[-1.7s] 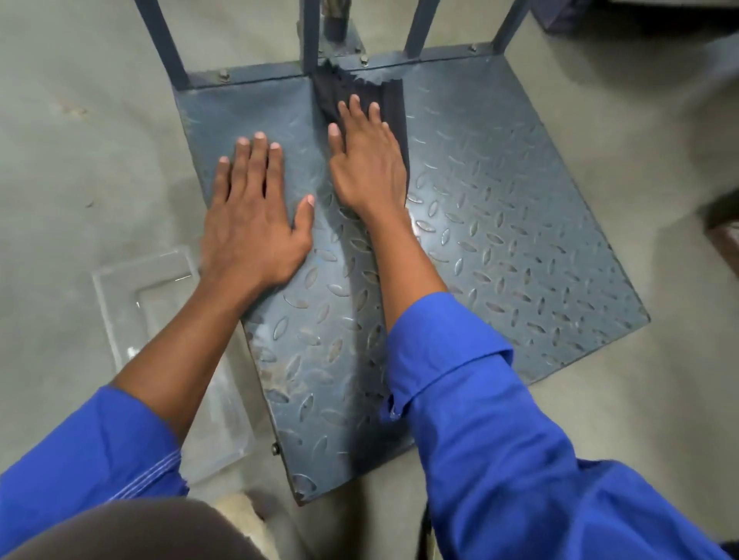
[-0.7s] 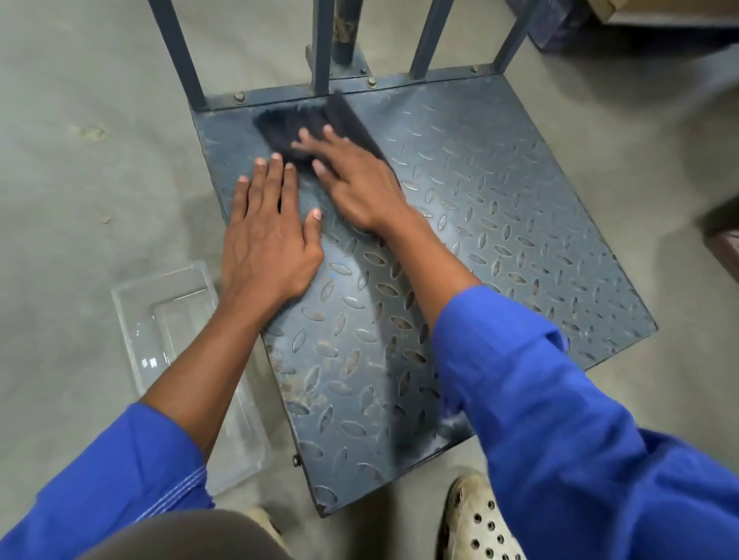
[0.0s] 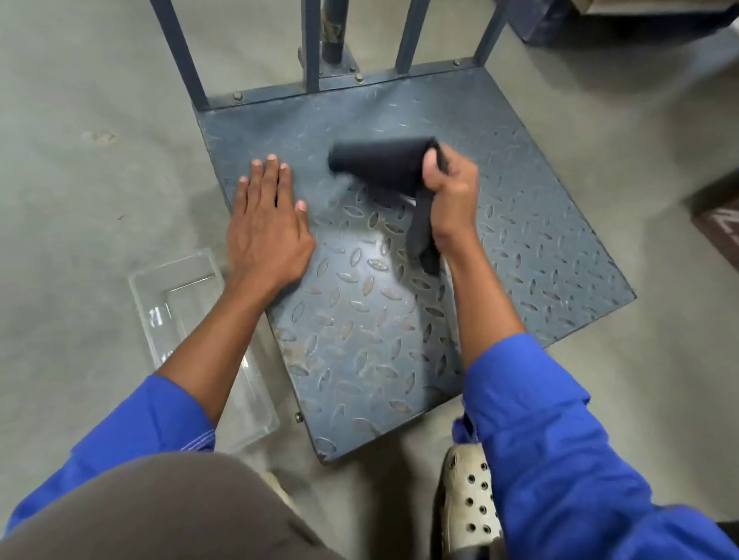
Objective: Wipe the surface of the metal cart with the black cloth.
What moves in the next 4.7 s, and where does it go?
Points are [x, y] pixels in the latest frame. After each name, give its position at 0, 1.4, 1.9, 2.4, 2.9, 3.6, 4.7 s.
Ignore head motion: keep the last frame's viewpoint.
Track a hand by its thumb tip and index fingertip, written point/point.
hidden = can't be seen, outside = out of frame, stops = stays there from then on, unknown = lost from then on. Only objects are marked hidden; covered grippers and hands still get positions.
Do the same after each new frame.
black cloth: [402, 167] [377, 282] [394, 305] [403, 301] [409, 334] [383, 394] [296, 112]
left hand: [300, 193]/[278, 154] [336, 319]/[314, 267] [337, 323]/[316, 270] [341, 328]/[317, 274] [335, 327]/[320, 276] [331, 326]/[320, 278] [261, 189]/[235, 148]
right hand: [417, 158]/[408, 169] [394, 306]/[372, 273] [407, 353]/[377, 296] [398, 325]/[376, 295] [415, 354]/[376, 338] [418, 387]/[383, 374] [304, 131]/[297, 112]

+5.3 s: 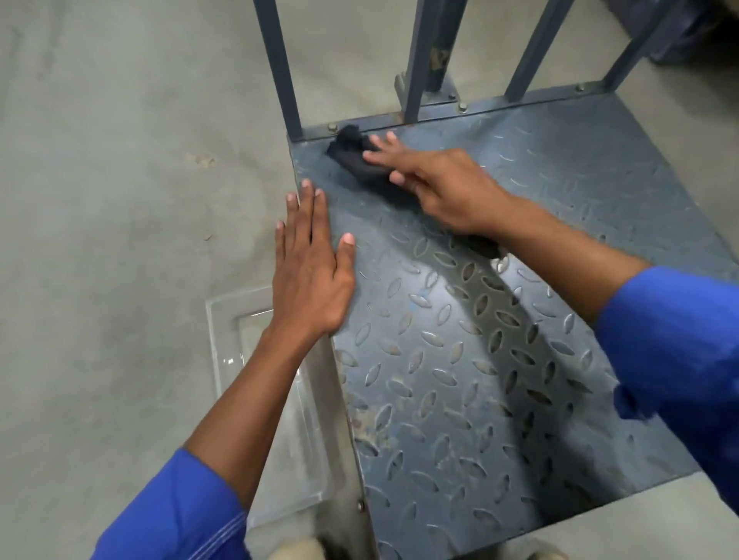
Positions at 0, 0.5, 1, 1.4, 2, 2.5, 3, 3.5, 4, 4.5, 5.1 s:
black cloth: [369, 159] [401, 241] [424, 307] [411, 369] [434, 505] [398, 254] [324, 157] [318, 151] [333, 181] [381, 255] [384, 244]
left hand: [344, 230]/[315, 186] [341, 235]/[322, 189] [356, 281]/[343, 230] [359, 295]/[344, 245] [351, 309]/[335, 259] [351, 313]/[334, 259] [348, 316]/[330, 263] [349, 317]/[330, 264] [351, 316]/[331, 263] [347, 307]/[329, 252] [315, 201]/[331, 168]
right hand: [392, 179]/[365, 154] [428, 266]/[401, 233] [448, 329]/[411, 295] [460, 384]/[413, 357] [488, 524]/[402, 517] [434, 293]/[401, 255] [333, 172]/[312, 148] [336, 156]/[312, 137] [344, 200]/[313, 179] [391, 281]/[362, 261] [401, 260]/[375, 240]

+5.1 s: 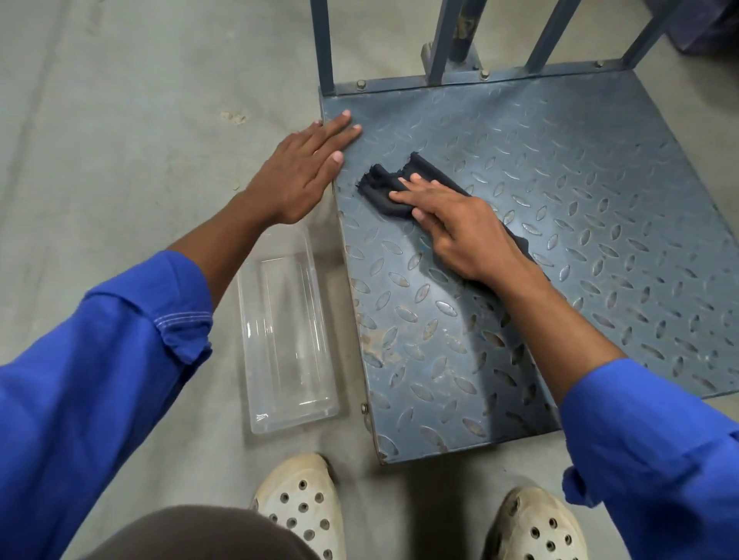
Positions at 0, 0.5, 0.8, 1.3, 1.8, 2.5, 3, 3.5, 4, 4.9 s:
black cloth: [402, 191] [351, 233] [377, 168] [347, 220] [335, 303] [361, 284] [366, 414] [351, 364] [363, 350] [374, 182]
left hand: [342, 147]/[358, 121] [334, 147]/[355, 118] [344, 152]/[370, 123] [347, 161]/[375, 129] [348, 171]/[375, 139] [354, 205]/[388, 176] [361, 229]/[388, 196] [365, 260]/[382, 215] [365, 266]/[372, 217] [384, 339]/[396, 286]
right hand: [416, 206]/[394, 187] [351, 257]/[323, 245] [384, 186]/[362, 170] [358, 242]/[330, 228] [348, 313]/[309, 308] [401, 305]/[347, 293] [418, 413]/[340, 417] [422, 361]/[356, 352] [423, 357]/[370, 338] [377, 200]/[367, 155]

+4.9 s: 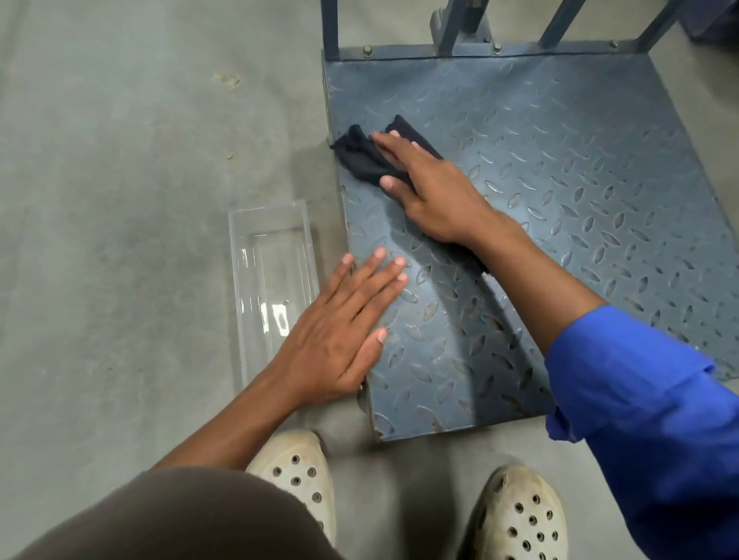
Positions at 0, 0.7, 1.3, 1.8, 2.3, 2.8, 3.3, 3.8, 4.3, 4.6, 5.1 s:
black cloth: [379, 156] [338, 145] [389, 156] [398, 143] [321, 119] [327, 114] [325, 111] [326, 105] [331, 121] [338, 94] [345, 126]
left hand: [383, 319]/[398, 266] [393, 350]/[423, 304] [391, 342]/[421, 300] [397, 333]/[421, 298] [392, 341]/[417, 296] [392, 340]/[416, 301] [395, 329]/[415, 298] [393, 329]/[414, 299] [391, 327]/[413, 298] [391, 329]/[414, 293] [386, 336]/[408, 300]
right hand: [381, 176]/[373, 127] [332, 171]/[327, 132] [319, 168]/[339, 182] [319, 161]/[337, 177] [330, 135]/[314, 115] [308, 127]/[301, 108] [314, 110]/[307, 111] [320, 112]/[312, 88] [316, 134]/[318, 94] [318, 110]/[316, 76] [324, 145]/[318, 108]

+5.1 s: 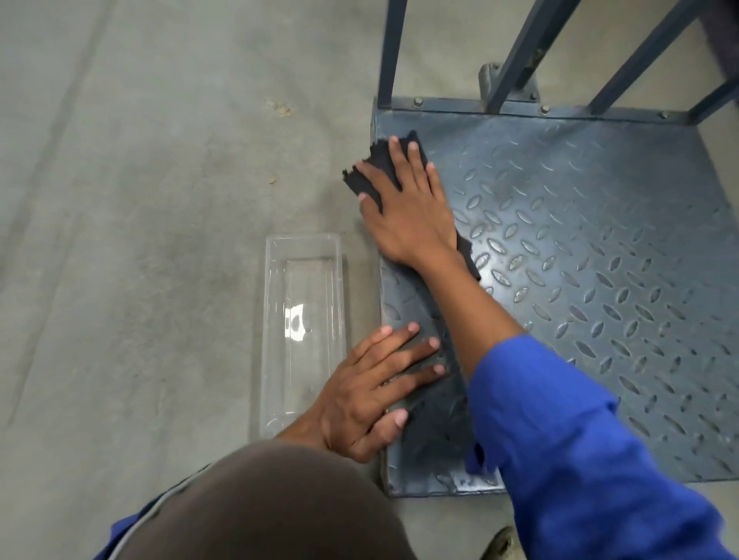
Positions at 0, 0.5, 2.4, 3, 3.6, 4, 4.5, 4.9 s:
black cloth: [390, 173] [391, 212] [391, 205] [415, 257] [460, 284] [398, 383] [404, 379] [404, 379]
left hand: [410, 388]/[434, 351] [404, 420]/[435, 390] [410, 459]/[420, 426] [398, 414]/[428, 383] [383, 284]/[407, 253] [399, 239]/[431, 207] [396, 231]/[428, 206] [398, 219]/[431, 196]
right hand: [368, 190]/[366, 153] [376, 226]/[377, 187] [370, 236]/[357, 209] [402, 276]/[398, 239] [445, 297]/[453, 261] [364, 403]/[356, 361] [379, 413]/[386, 356] [376, 411]/[382, 353]

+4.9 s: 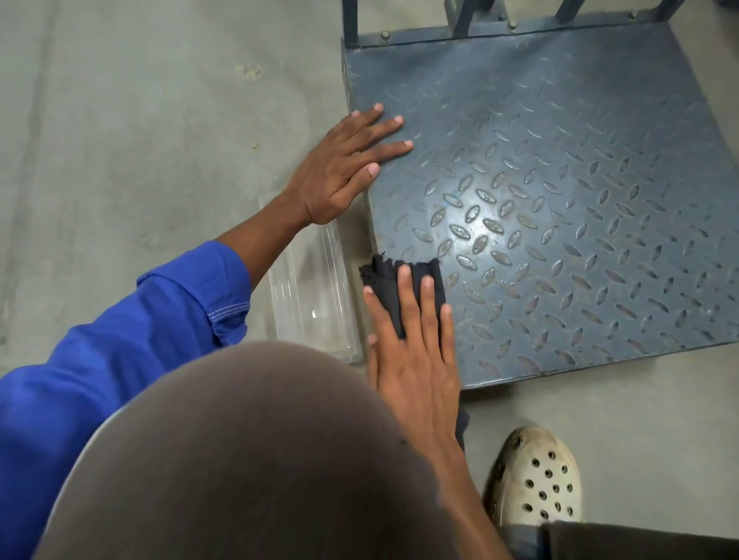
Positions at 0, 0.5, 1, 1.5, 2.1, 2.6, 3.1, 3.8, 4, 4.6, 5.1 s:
black cloth: [404, 300] [409, 316] [412, 321] [505, 319] [566, 317] [592, 317] [631, 315] outside outside outside [727, 204]
left hand: [379, 153]/[407, 126] [389, 190]/[414, 161] [390, 216]/[416, 188] [427, 316]/[440, 273] [520, 349]/[526, 286] [496, 385]/[541, 344] [539, 366]/[572, 324] [684, 339]/[705, 294] [686, 314]/[714, 279] [694, 200]/[714, 170] [688, 166]/[702, 134]
right hand: [383, 333]/[381, 279] [386, 349]/[380, 306] [388, 344]/[385, 298] [524, 323]/[562, 292] [566, 325]/[590, 292] [571, 315]/[616, 295] [626, 301]/[654, 281] outside outside outside [712, 176]/[735, 156]

